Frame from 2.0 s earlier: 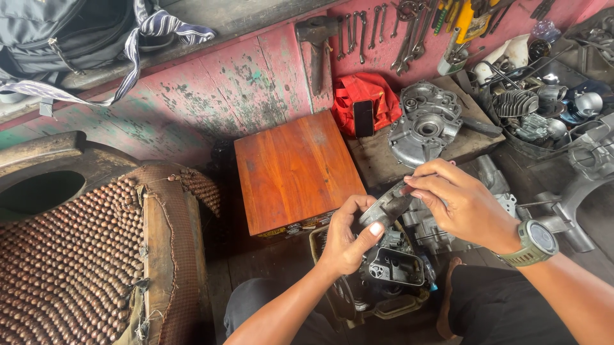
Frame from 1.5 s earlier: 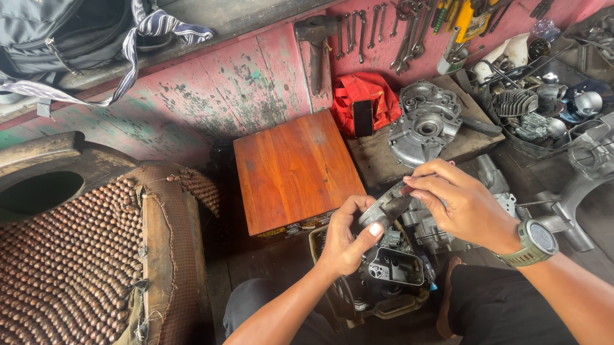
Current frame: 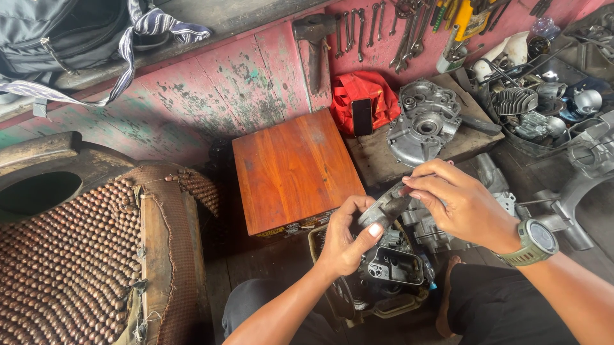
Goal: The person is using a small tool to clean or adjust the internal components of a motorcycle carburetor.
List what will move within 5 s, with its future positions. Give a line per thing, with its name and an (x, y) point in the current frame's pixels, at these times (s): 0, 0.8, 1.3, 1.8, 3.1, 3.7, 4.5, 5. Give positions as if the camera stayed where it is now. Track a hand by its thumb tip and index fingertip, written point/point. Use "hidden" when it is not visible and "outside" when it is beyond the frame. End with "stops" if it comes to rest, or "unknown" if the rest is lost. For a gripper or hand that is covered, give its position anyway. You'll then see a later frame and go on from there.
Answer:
grey metal carburetor part: (385, 208) (385, 208) (385, 208) (386, 208) (386, 208) (387, 208) (392, 201) (399, 200)
small thin red-handled tool: (418, 183) (418, 184) (419, 184) (418, 184) (418, 186) (419, 186) (432, 188) (436, 184)
left hand: (379, 226)/(376, 217) (379, 226)/(376, 217) (380, 225)/(378, 218) (381, 224)/(376, 217) (381, 226)/(379, 216) (382, 226)/(379, 215) (399, 229)/(387, 204) (404, 225)/(393, 202)
right hand: (418, 194)/(406, 181) (418, 194)/(406, 181) (417, 196)/(405, 182) (417, 196)/(405, 182) (418, 197)/(405, 183) (418, 198)/(405, 184) (427, 193)/(419, 189) (431, 190)/(423, 184)

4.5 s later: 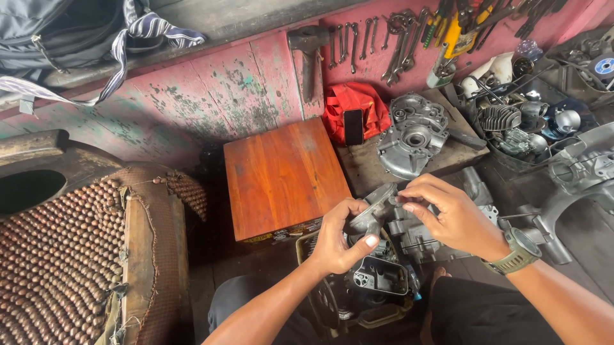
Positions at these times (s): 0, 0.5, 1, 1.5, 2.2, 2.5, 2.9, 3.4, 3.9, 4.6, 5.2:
grey metal carburetor part: (374, 211) (381, 210) (373, 212) (361, 211) stops
small thin red-handled tool: (413, 199) (417, 196) (406, 197) (397, 185) (393, 195) (395, 192) stops
left hand: (379, 238)/(369, 214) (385, 235)/(375, 212) (374, 235)/(369, 216) (362, 239)/(358, 215) stops
right hand: (409, 204)/(401, 200) (412, 201)/(404, 195) (404, 204)/(397, 191) (390, 189)/(388, 189) (385, 200)/(380, 199) (388, 195)/(384, 196) (388, 196)/(384, 196) (388, 197)/(385, 198) (388, 198)/(384, 198) (388, 198)/(385, 201) (389, 194)/(387, 194)

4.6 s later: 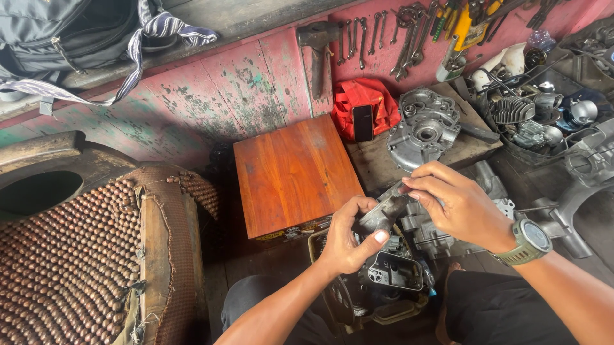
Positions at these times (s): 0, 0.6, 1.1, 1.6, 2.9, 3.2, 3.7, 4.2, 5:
left hand: (388, 235)/(381, 211) (385, 233)/(380, 212) (378, 233)/(376, 212) (374, 230)/(373, 209) (379, 233)/(375, 212) stops

